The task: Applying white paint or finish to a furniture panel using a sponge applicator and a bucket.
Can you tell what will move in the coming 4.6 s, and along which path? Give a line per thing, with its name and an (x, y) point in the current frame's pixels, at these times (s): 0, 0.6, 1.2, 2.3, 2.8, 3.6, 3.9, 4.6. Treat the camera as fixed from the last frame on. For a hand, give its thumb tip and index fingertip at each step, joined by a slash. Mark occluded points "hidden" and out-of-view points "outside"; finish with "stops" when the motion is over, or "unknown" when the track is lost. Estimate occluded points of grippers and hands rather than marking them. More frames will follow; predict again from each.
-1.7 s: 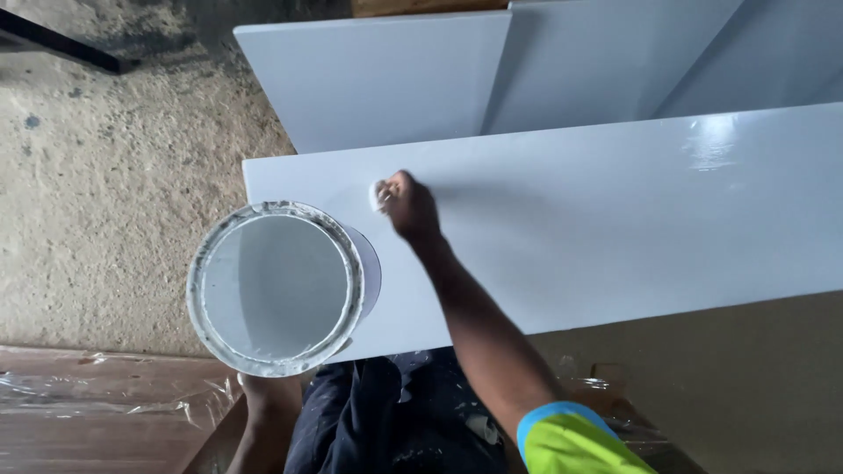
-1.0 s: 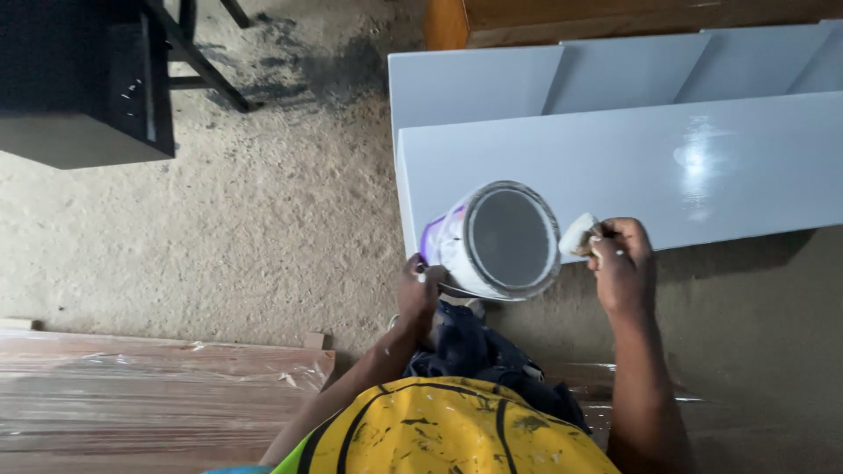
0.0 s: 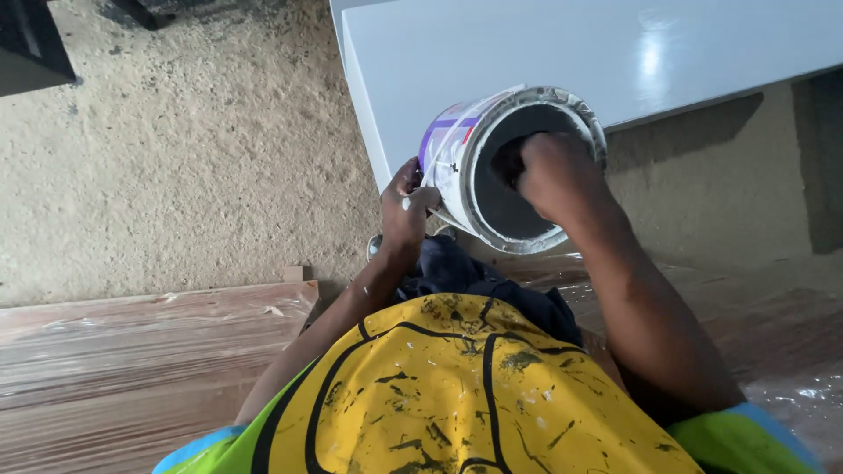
white and purple paint can: (511, 169) (516, 178) (522, 184) (532, 189) (530, 168) (643, 57) (616, 63) (577, 84)
paint-soaked white sponge: hidden hidden (541, 207) (564, 229) (592, 196) (715, 37) (712, 35) (703, 71)
left hand: (433, 197)/(423, 158) (444, 199)/(435, 154) (459, 202)/(448, 157) (479, 207)/(455, 164) (483, 189)/(456, 157) (593, 111)/(580, 102) (592, 112)/(542, 108) (553, 127)/(513, 124)
right hand: (532, 174)/(531, 181) (534, 190)/(535, 192) (561, 196)/(540, 184) (544, 213)/(553, 222) (576, 173)/(570, 179) (733, 8)/(706, 16) (727, 7)/(696, 20) (715, 53)/(712, 61)

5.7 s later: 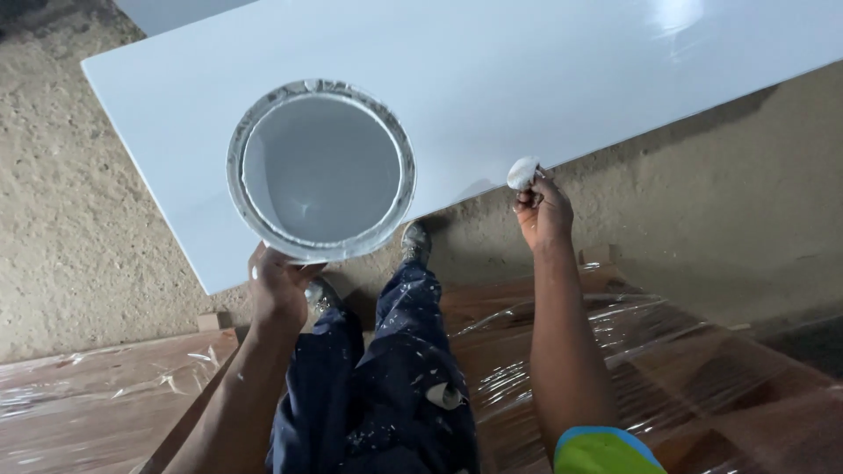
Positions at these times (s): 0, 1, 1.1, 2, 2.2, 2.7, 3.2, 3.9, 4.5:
white and purple paint can: (321, 171) (330, 81) (332, 71) (362, 64) (365, 60) (380, 38) (363, 55) (423, 92) (481, 248)
paint-soaked white sponge: (523, 174) (385, 220) (398, 206) (311, 254) (382, 219) (610, 133) (307, 235) (697, 100) (524, 351)
left hand: (293, 245)/(297, 223) (294, 180)/(298, 177) (299, 177)/(305, 174) (307, 149)/(311, 141) (307, 150)/(312, 149) (343, 128)/(349, 104) (291, 141)/(305, 139) (367, 171)/(379, 147) (391, 282)/(393, 242)
right hand: (530, 178)/(534, 181) (386, 228)/(387, 216) (402, 221)/(404, 206) (313, 268)/(311, 258) (385, 233)/(386, 216) (621, 125)/(626, 130) (308, 242)/(310, 234) (717, 94)/(724, 98) (537, 354)/(543, 319)

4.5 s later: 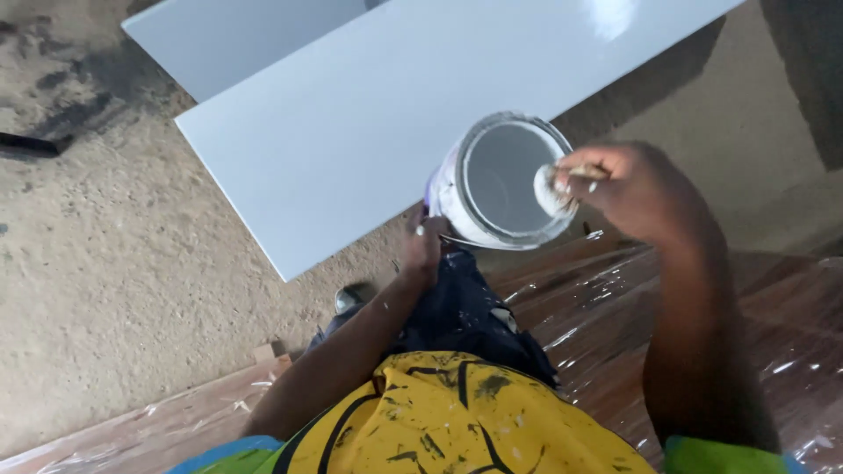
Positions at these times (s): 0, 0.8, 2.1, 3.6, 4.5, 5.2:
white and purple paint can: (502, 182) (506, 239) (505, 213) (491, 170) (515, 194) (523, 198)
paint-soaked white sponge: (552, 191) hidden (534, 260) (537, 221) hidden (518, 214)
left hand: (440, 220)/(432, 200) (432, 260)/(439, 212) (444, 239)/(438, 206) (432, 207)/(423, 182) (447, 216)/(439, 166) (445, 220)/(435, 175)
right hand: (561, 181)/(560, 171) (514, 224)/(519, 223) (527, 234)/(519, 240) (552, 200)/(544, 206) (530, 188)/(543, 201) (538, 195)/(542, 200)

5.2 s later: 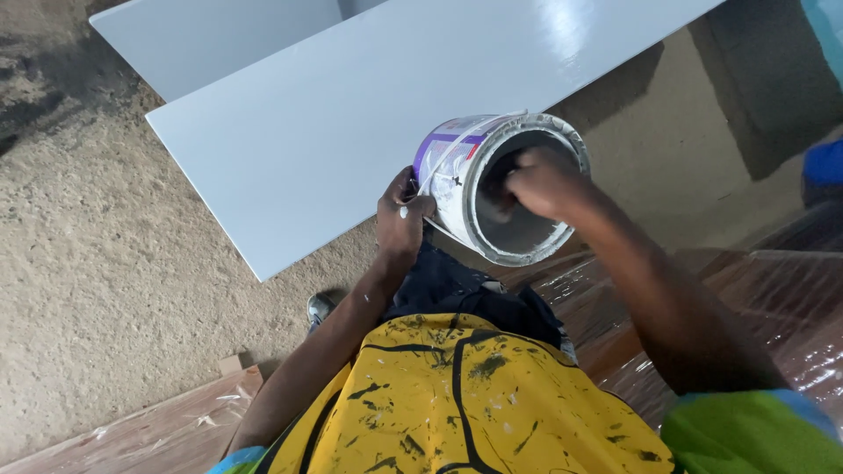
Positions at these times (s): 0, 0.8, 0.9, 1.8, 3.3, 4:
white and purple paint can: (501, 187) (494, 185) (494, 184) (490, 170) (501, 186) (497, 188)
paint-soaked white sponge: (495, 205) (520, 222) (511, 217) (529, 214) hidden (521, 211)
right hand: (514, 186)/(517, 193) (527, 202)/(518, 208) (518, 200)/(512, 204) (535, 230)/(525, 208) (521, 202)/(526, 198) (538, 193)/(518, 192)

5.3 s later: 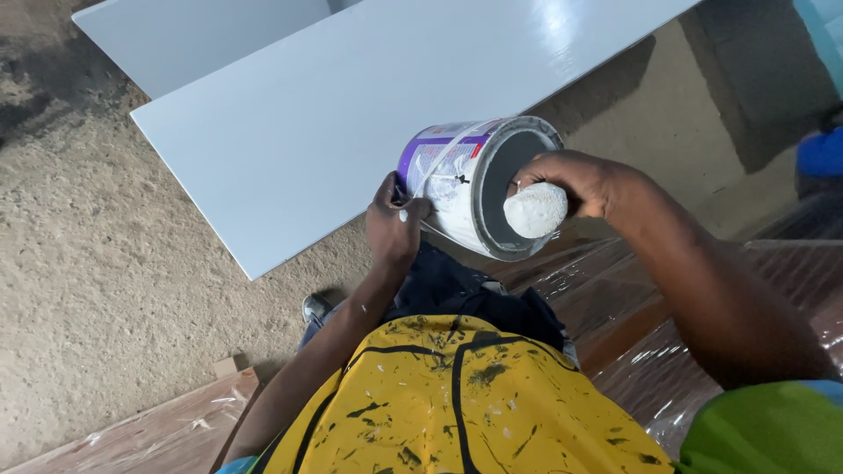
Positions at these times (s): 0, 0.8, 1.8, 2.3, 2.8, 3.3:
white and purple paint can: (481, 186) (473, 172) (312, 104) (298, 85) (327, 64) (311, 46)
paint-soaked white sponge: (535, 209) (515, 199) (464, 117) (440, 115) (392, 167) (523, 81)
left hand: (428, 211)/(418, 182) (423, 199)/(415, 184) (310, 169)/(302, 166) (299, 145)/(299, 140) (318, 121)/(324, 122) (308, 106)/(311, 91)
right hand: (506, 198)/(514, 200) (502, 175)/(511, 181) (469, 114)/(469, 116) (443, 107)/(442, 107) (396, 162)/(395, 155) (528, 71)/(531, 74)

